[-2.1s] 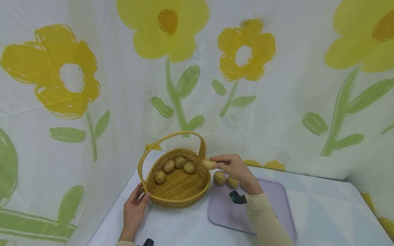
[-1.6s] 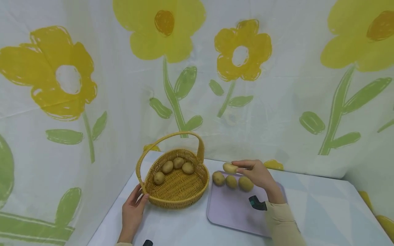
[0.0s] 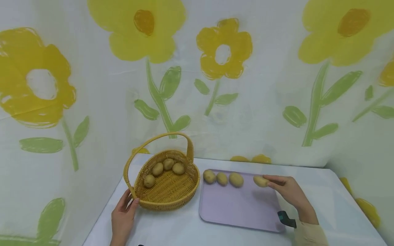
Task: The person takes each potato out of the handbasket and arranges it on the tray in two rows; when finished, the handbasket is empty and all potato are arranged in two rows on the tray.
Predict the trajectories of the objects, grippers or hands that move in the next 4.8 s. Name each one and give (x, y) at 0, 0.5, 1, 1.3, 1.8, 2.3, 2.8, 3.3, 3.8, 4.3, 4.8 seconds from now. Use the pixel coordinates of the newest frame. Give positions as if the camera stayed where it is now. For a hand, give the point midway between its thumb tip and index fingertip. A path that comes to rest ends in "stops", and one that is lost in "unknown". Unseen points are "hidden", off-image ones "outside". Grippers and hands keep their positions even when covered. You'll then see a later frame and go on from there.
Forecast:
yellow-brown potato: (261, 181) (261, 181) (260, 180) (258, 180) (256, 181) (253, 184) (253, 183) (255, 190) stops
right hand: (264, 180) (264, 180) (263, 180) (261, 180) (258, 181) (255, 183) (256, 182) (257, 179) (251, 174) (244, 171) (234, 168)

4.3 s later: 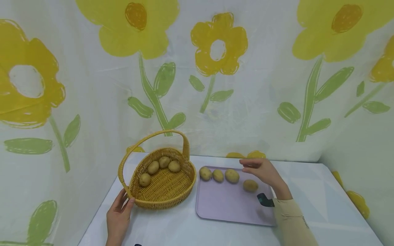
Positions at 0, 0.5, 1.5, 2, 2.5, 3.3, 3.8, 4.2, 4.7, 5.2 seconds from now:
right hand: (240, 167) (230, 165) (196, 164) (181, 165) (170, 167) (150, 172) (145, 173) (141, 174) (140, 175) (140, 177)

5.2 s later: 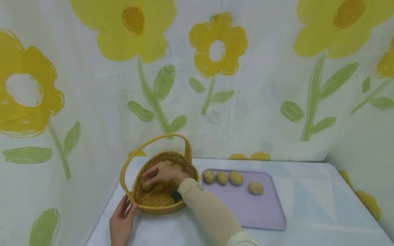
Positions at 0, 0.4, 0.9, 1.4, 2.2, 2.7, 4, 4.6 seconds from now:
yellow-brown potato: (147, 185) (147, 186) (146, 191) (146, 190) (146, 190) (147, 191) (148, 181) (162, 172)
right hand: (142, 182) (142, 183) (145, 187) (144, 189) (143, 191) (143, 192) (145, 181) (160, 171)

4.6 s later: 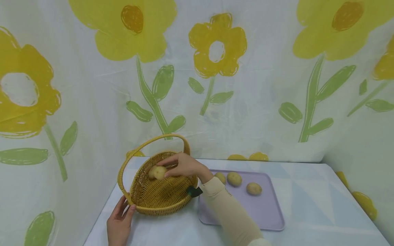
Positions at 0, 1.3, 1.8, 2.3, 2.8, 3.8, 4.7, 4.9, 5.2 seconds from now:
yellow-brown potato: (160, 173) (206, 172) (211, 178) (213, 184) (212, 189) stops
right hand: (158, 172) (206, 170) (211, 176) (211, 182) (211, 188) (209, 192) (208, 176) (203, 173) (192, 169)

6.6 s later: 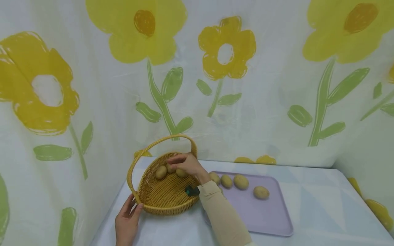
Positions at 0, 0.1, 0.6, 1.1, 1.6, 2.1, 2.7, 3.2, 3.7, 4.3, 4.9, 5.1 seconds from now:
yellow-brown potato: (181, 172) (181, 172) (181, 172) (181, 174) (179, 180) (178, 179) (177, 177) (177, 178) (177, 179) (177, 180) stops
right hand: (167, 165) (167, 165) (167, 168) (168, 169) (167, 173) (168, 175) (169, 176) (169, 177) (170, 178) (170, 180) stops

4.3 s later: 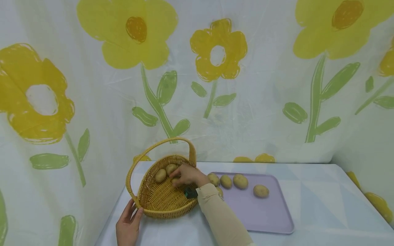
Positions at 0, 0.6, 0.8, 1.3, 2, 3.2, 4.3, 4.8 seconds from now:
yellow-brown potato: (177, 182) (175, 184) (174, 184) (173, 184) (171, 181) (185, 171) (233, 174) (236, 183)
right hand: (169, 183) (167, 184) (167, 184) (165, 184) (164, 181) (181, 170) (229, 173) (231, 182)

